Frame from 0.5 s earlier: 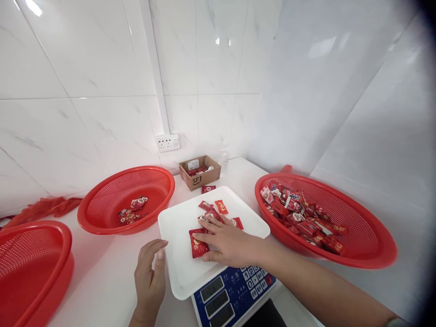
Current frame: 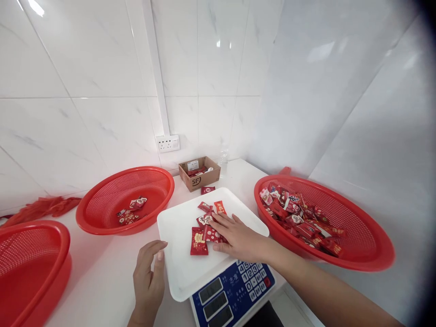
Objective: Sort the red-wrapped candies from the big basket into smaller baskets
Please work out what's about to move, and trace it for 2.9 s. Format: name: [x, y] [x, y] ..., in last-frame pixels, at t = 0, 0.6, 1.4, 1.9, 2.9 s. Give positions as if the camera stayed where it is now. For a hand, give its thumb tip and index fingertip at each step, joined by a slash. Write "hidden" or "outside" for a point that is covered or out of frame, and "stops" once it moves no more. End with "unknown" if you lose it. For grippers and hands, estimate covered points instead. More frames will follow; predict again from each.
red polka-dot candy: [215, 235] [213, 234] [209, 244] [215, 243] [215, 243]
small orange-red candy: [220, 208] [220, 208] [220, 208] [218, 211] [213, 217]
right hand: [211, 246]/[209, 219] [210, 245]/[208, 220] [213, 250]/[203, 233] [204, 224]/[202, 206] [220, 227]/[212, 214]

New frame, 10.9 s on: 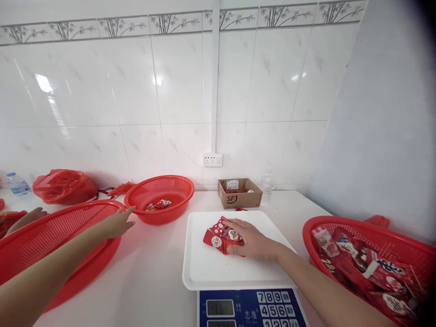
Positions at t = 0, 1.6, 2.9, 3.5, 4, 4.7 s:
red plastic basket: [61, 254] hidden [118, 254] stops
red candy with gold label: [214, 240] [214, 240] [210, 238] [155, 249] hidden hidden
red polka-dot candy: [219, 228] [219, 228] [221, 228] [219, 227] [221, 223] [141, 273]
dark red candy with white oval label: [233, 235] [227, 236] [231, 233] [232, 233] [233, 231] [244, 234]
right hand: [226, 252]/[224, 220] [226, 250]/[224, 222] [224, 242]/[225, 220] [224, 242]/[225, 218] [223, 243]/[224, 218] [227, 232]/[226, 219]

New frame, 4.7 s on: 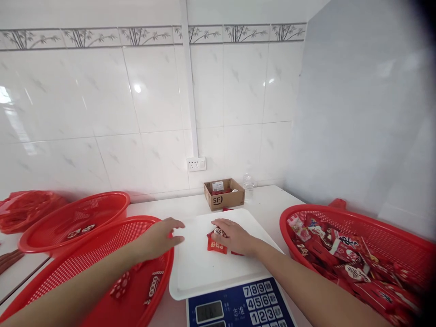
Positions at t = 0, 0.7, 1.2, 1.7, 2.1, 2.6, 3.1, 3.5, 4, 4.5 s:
red plastic basket: [95, 275] [95, 275] [95, 275] [95, 275] [95, 275] [95, 275] [95, 275] [95, 275] [95, 275] [111, 269]
dark red candy with white oval label: [219, 234] [221, 235] [220, 235] [180, 235] [148, 264] stops
small orange-red candy: [217, 246] [173, 238] [165, 250] [153, 268] stops
left hand: [182, 236]/[184, 227] [172, 241]/[171, 241] [219, 237]/[218, 229] [174, 241]/[176, 241] [232, 257]/[236, 244] [184, 236]/[181, 243] [217, 242]/[227, 231] [209, 242]/[223, 234] [155, 250]/[156, 235] [128, 317]/[158, 270]
right hand: [211, 235]/[211, 222] [221, 253]/[213, 223] [224, 256]/[212, 217] [221, 241]/[214, 216] [222, 216]/[217, 212] [223, 217]/[218, 213] [222, 214]/[218, 210] [223, 215]/[219, 210] [222, 219]/[219, 212] [220, 221]/[218, 215]

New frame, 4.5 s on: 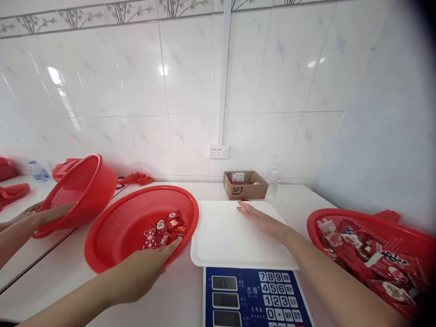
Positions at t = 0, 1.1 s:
red plastic basket: [142, 229] [149, 201]
left hand: [157, 266]/[181, 238] [173, 221]/[177, 213]
right hand: [242, 207]/[239, 202] [228, 220]/[230, 211]

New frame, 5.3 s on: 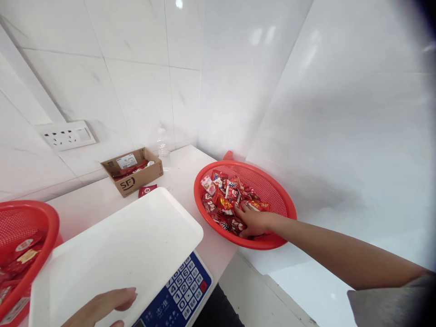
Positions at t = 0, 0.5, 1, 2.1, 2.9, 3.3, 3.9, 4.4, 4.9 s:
small red candy with white label: hidden hidden [169, 195] [106, 245] [104, 250] [103, 252] [106, 258] [105, 261] [86, 272]
dark red candy with picture: hidden hidden hidden [138, 261] [143, 260] [147, 266] [152, 264] [154, 263] [144, 267]
red candy packet with bold lettering: hidden hidden [191, 220] [151, 231] [152, 234] [158, 229] [161, 230] [161, 232] [153, 241]
right hand: [243, 239]/[233, 207] [247, 203]/[234, 197] [175, 200]/[164, 198] [153, 225]/[136, 215] [183, 244]/[165, 222] [227, 239]/[218, 218] [231, 251]/[216, 230] [229, 251]/[216, 230] [220, 246]/[212, 224]

